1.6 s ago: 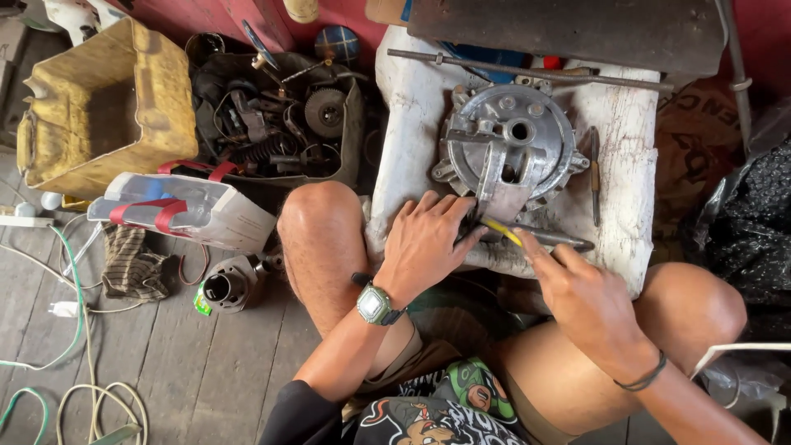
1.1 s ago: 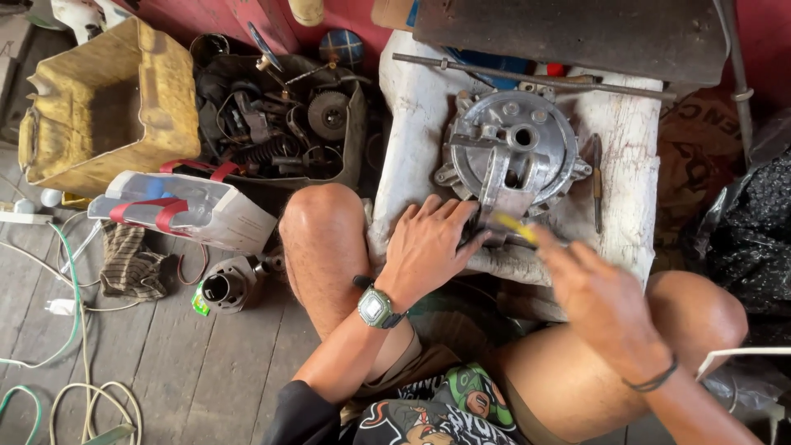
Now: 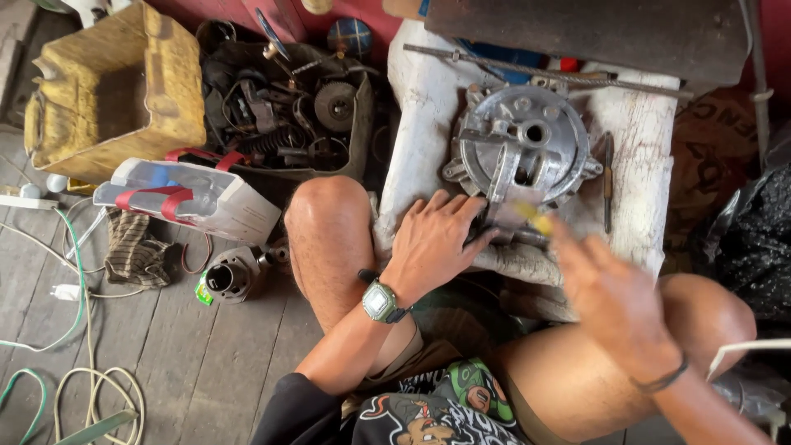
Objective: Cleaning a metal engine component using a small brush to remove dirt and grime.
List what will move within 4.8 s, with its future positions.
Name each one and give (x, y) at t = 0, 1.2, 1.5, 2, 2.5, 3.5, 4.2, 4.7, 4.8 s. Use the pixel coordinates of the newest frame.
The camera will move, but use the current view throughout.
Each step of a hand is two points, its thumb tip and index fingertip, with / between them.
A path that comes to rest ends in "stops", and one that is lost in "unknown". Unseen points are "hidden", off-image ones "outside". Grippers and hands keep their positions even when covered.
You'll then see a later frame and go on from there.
small yellow-handled brush: (531, 215) (520, 225) (532, 208) (536, 200) (522, 223) (511, 223) (515, 221) (523, 214) (542, 190)
right hand: (563, 238)/(559, 204) (562, 245)/(547, 209) (555, 247)/(547, 211) (563, 246)/(551, 205) (557, 244)/(544, 209) (552, 246)/(536, 210) (561, 247)/(545, 208) (566, 245)/(547, 205) (573, 236)/(560, 197)

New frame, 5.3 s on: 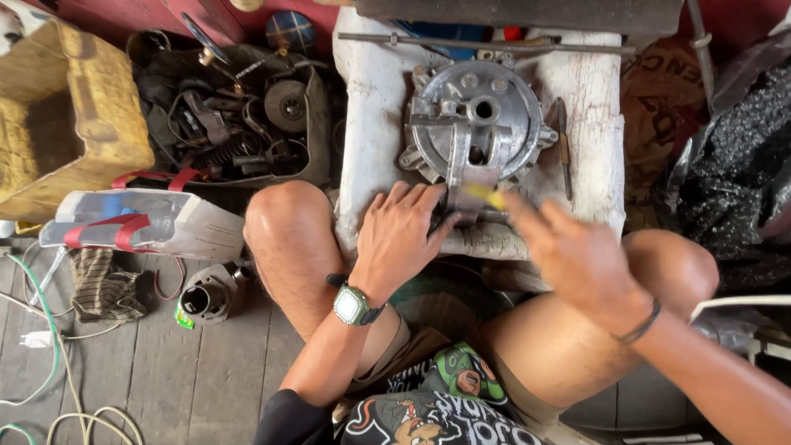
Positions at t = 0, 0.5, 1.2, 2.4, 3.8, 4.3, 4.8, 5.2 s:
small yellow-handled brush: (486, 195) (477, 205) (492, 199) (481, 206) (494, 198) (485, 205) (483, 203) (504, 172)

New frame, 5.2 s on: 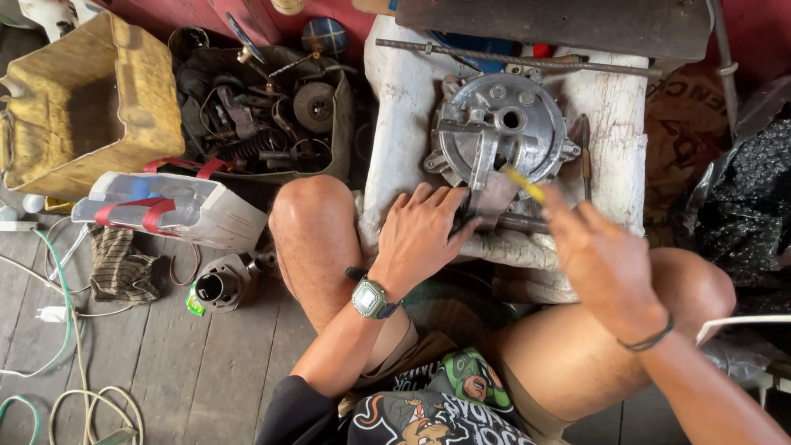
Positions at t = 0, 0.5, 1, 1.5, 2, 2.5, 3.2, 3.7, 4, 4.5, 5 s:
small yellow-handled brush: (524, 183) (516, 196) (509, 202) (502, 207) (496, 212) (500, 206) (511, 198) (501, 204) (501, 206) (503, 206) (507, 201)
right hand: (552, 223)/(542, 187) (547, 223)/(540, 186) (547, 226)/(536, 191) (543, 222)/(519, 186) (535, 228)/(519, 192) (539, 226)/(520, 190) (545, 221)/(536, 183) (537, 224)/(526, 187) (538, 228)/(529, 195) (544, 229)/(532, 194) (547, 225)/(533, 188)

